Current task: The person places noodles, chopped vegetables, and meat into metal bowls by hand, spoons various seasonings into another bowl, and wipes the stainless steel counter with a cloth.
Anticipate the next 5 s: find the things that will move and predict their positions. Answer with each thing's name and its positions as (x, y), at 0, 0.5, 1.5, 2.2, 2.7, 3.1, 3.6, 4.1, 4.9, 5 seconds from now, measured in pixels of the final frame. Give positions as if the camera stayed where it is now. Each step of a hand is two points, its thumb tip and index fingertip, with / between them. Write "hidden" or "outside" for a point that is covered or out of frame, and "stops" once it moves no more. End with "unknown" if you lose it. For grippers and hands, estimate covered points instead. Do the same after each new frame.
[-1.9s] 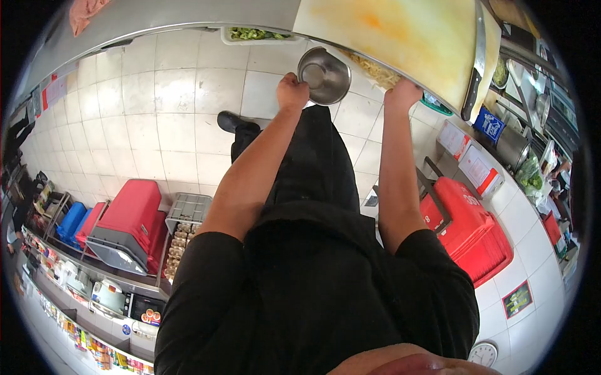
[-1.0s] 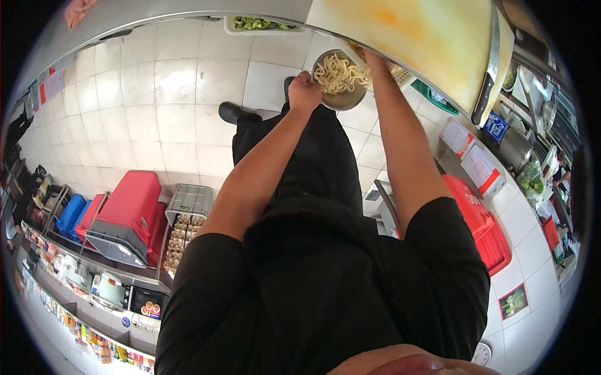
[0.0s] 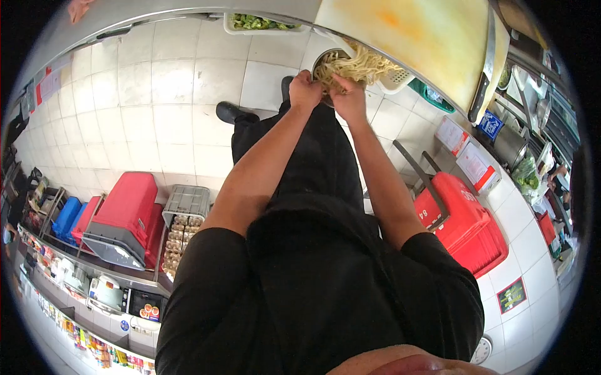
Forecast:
steel mixing bowl: (335, 75) (337, 79) (320, 81) (315, 83) (318, 97) (329, 99) (327, 102) (276, 102) (174, 126) (173, 116)
white noodle basket: (387, 71) (387, 71) (387, 71) (387, 71) (363, 55) (377, 63) (373, 52) stops
bunch of thick noodles: (340, 67) (335, 75) (318, 80) (313, 81) (316, 94) (327, 96) (325, 97) (273, 100) (173, 127) (173, 116)
left hand: (313, 82)/(309, 85) (311, 87)/(308, 88) (292, 89)/(287, 93) (283, 90)/(277, 94) (281, 99)/(277, 103) (294, 100)/(292, 101) (289, 101)/(288, 101) (243, 112)/(241, 112) (160, 141)/(158, 143) (161, 136)/(159, 137)
right hand: (333, 87)/(334, 76) (360, 46)/(366, 44) (340, 106)/(341, 97) (360, 62)/(355, 67) (398, 43)/(392, 40) (444, 46)/(435, 35) (368, 72)/(351, 77) (291, 113)/(292, 103) (159, 142)/(147, 139) (178, 88)/(172, 74)

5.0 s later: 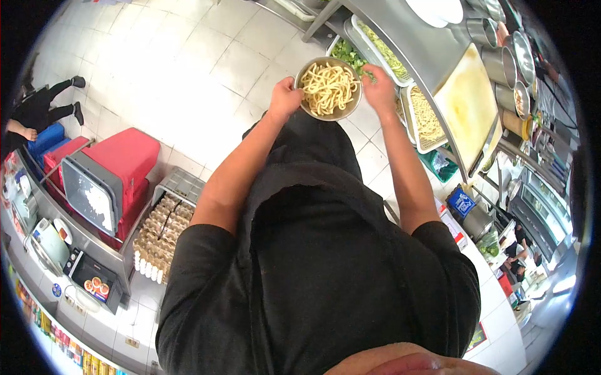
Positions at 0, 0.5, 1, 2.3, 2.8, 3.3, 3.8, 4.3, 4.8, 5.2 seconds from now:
steel mixing bowl: (328, 88) (327, 60) (333, 59) (329, 58) (330, 60) (328, 57) (335, 55) (327, 54) (283, 34) (289, 44)
white cabbage basket: (383, 51) (378, 51) (364, 41) stops
bunch of thick noodles: (328, 88) (327, 59) (333, 58) (328, 56) (329, 59) (324, 50) hidden hidden hidden hidden
handful of chopped cabbage: hidden hidden hidden hidden (382, 69) (325, 58) (328, 51) (327, 53) (282, 34) (289, 43)
left hand: (300, 94)/(298, 93) (305, 65)/(301, 66) (310, 61)/(305, 61) (307, 62)/(303, 63) (307, 63)/(303, 65) (308, 64)/(304, 66) (315, 62)/(314, 62) (306, 57)/(306, 57) (261, 40)/(263, 39) (268, 50)/(268, 51)
right hand: (364, 77)/(364, 67) (381, 67)/(389, 63) (420, 126)/(413, 124) (383, 64)/(394, 59) (387, 54)/(396, 53) (325, 65)/(332, 47) (336, 50)/(338, 42) (376, 62)/(383, 58) (381, 55)/(389, 50) (378, 55)/(383, 53)

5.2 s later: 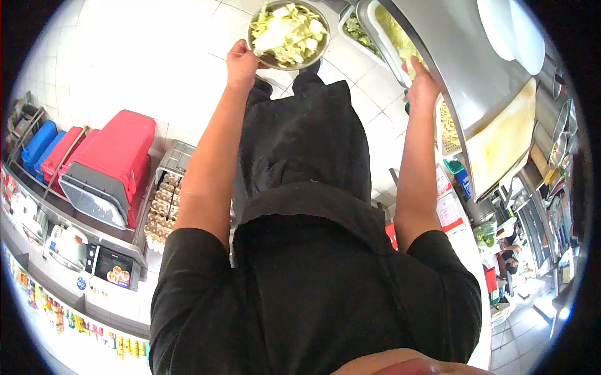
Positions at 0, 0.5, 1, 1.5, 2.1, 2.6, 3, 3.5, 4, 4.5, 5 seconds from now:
steel mixing bowl: (288, 35) (279, 51) (254, 48) (271, 42) (269, 29) (252, 42) (254, 43) (250, 48) (163, 71) (96, 70) hidden
handful of chopped cabbage: (287, 34) (284, 49) (258, 45) (274, 42) (271, 29) (254, 42) (256, 43) (252, 48) (172, 64) (108, 61) (80, 10)
left hand: (258, 46)/(258, 48) (262, 60)/(254, 65) (241, 57)/(237, 63) (256, 55)/(248, 60) (255, 43)/(248, 47) (243, 57)/(238, 61) (245, 59)/(239, 62) (242, 64)/(236, 68) (184, 76)/(179, 83) (134, 63)/(128, 71) (104, 24)/(99, 34)
right hand: (413, 59)/(420, 55) (326, 58)/(331, 44) (411, 53)/(417, 49) (323, 46)/(334, 35) (344, 42)/(346, 37) (353, 38)/(356, 30) (349, 38)/(348, 27) (340, 50)/(344, 38) (197, 85)/(184, 71) (110, 64)/(95, 40) outside

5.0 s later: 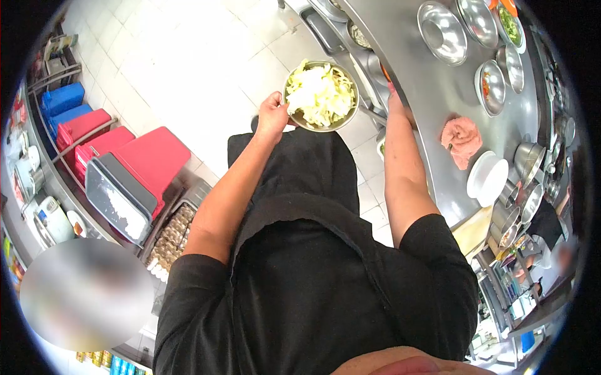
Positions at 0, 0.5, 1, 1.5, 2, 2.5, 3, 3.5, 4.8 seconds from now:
steel mixing bowl: (320, 96) (307, 74) (363, 62) (444, 91) (466, 109) stops
small shallow steel bowl: hidden (383, 87) (403, 134) (448, 156) (469, 160) (430, 84) (406, 81) (406, 80) (400, 51)
handful of chopped cabbage: (319, 94) (308, 73) (370, 64) (453, 96) (469, 119) stops
bunch of shredded carrot: hidden (385, 88) (396, 132) (441, 152) (463, 155) (420, 82) (376, 78) (448, 68) (454, 92)
left hand: (292, 100)/(288, 106) (272, 73)/(268, 79) (313, 51)/(310, 49) (396, 72)/(397, 68) (417, 84)/(412, 80) (393, 70)/(389, 71) (366, 74)/(361, 76) (368, 70)/(361, 71) (362, 50)/(355, 52)
right hand: (404, 76)/(400, 75) (394, 104)/(392, 105) (408, 165)/(406, 166) (446, 186)/(442, 188) (464, 192)/(461, 194) (443, 133)/(455, 125) (386, 89)/(383, 66) (440, 73)/(439, 62) (377, 61)/(368, 51)

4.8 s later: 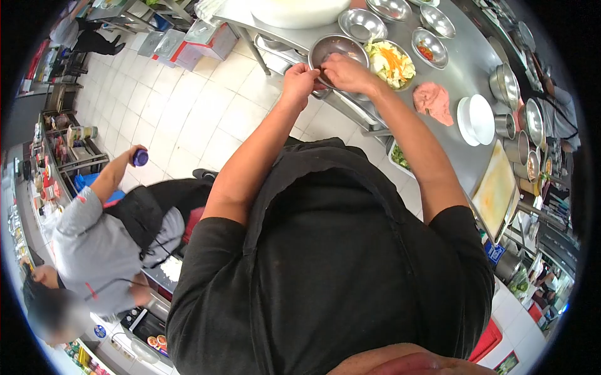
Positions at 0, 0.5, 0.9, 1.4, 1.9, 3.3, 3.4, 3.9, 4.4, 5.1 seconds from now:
small shallow steel bowl: (338, 58) (342, 46) (355, 34) (356, 36) (357, 34) (374, 34) (387, 42) (459, 144) (374, 22) (367, 30)
pink cloth: (433, 101) (433, 101) (433, 101) (433, 101) (433, 101) (433, 101) (433, 101) (433, 101) (433, 101) (449, 108)
left hand: (319, 70)/(315, 72) (322, 54)/(317, 56) (339, 40)/(335, 42) (345, 42)/(342, 45) (342, 43)/(340, 45) (362, 40)/(359, 44) (376, 49)/(373, 51) (391, 111)/(392, 103) (344, 97)/(343, 92) (358, 64)/(356, 65)
right hand: (330, 72)/(324, 69) (344, 74)/(337, 67) (392, 53)/(384, 51) (383, 36)/(376, 30) (363, 55)/(359, 56) (418, 52)/(419, 43) (420, 50)/(421, 43) (479, 150)/(480, 138) (403, 24)/(400, 28) (446, 105)/(449, 98)

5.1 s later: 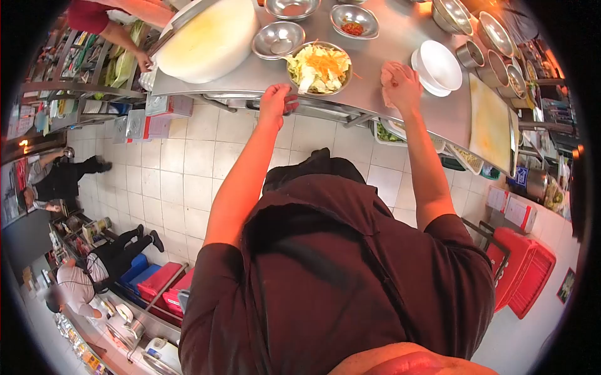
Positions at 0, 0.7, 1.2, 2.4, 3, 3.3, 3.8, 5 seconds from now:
steel mixing bowl: (320, 68) (318, 71) (317, 78) (277, 135) (281, 135) (282, 134) (284, 133) (280, 128)
handful of chopped cabbage: (316, 70) (312, 71) (313, 75) (268, 135) (270, 135) (272, 134) (274, 134) (268, 130)
bunch of shredded carrot: (326, 64) (319, 65) (319, 69) (272, 133) (275, 133) (276, 132) (278, 131) (273, 130)
pink cloth: (393, 82) (401, 79) (398, 73) (362, 58) stops
left hand: (287, 86)/(287, 87) (298, 87)/(294, 89) (297, 94)/(293, 94) (269, 153)/(267, 157) (272, 153)/(269, 157) (273, 151)/(270, 155) (274, 149)/(272, 153) (274, 145)/(272, 150)
right hand: (392, 78)/(393, 68) (350, 54)/(347, 51) (387, 64)/(395, 57) (335, 80)/(339, 78) (305, 75)/(307, 73) (312, 77)/(313, 74) (307, 76)/(308, 73) (281, 118)/(280, 116)

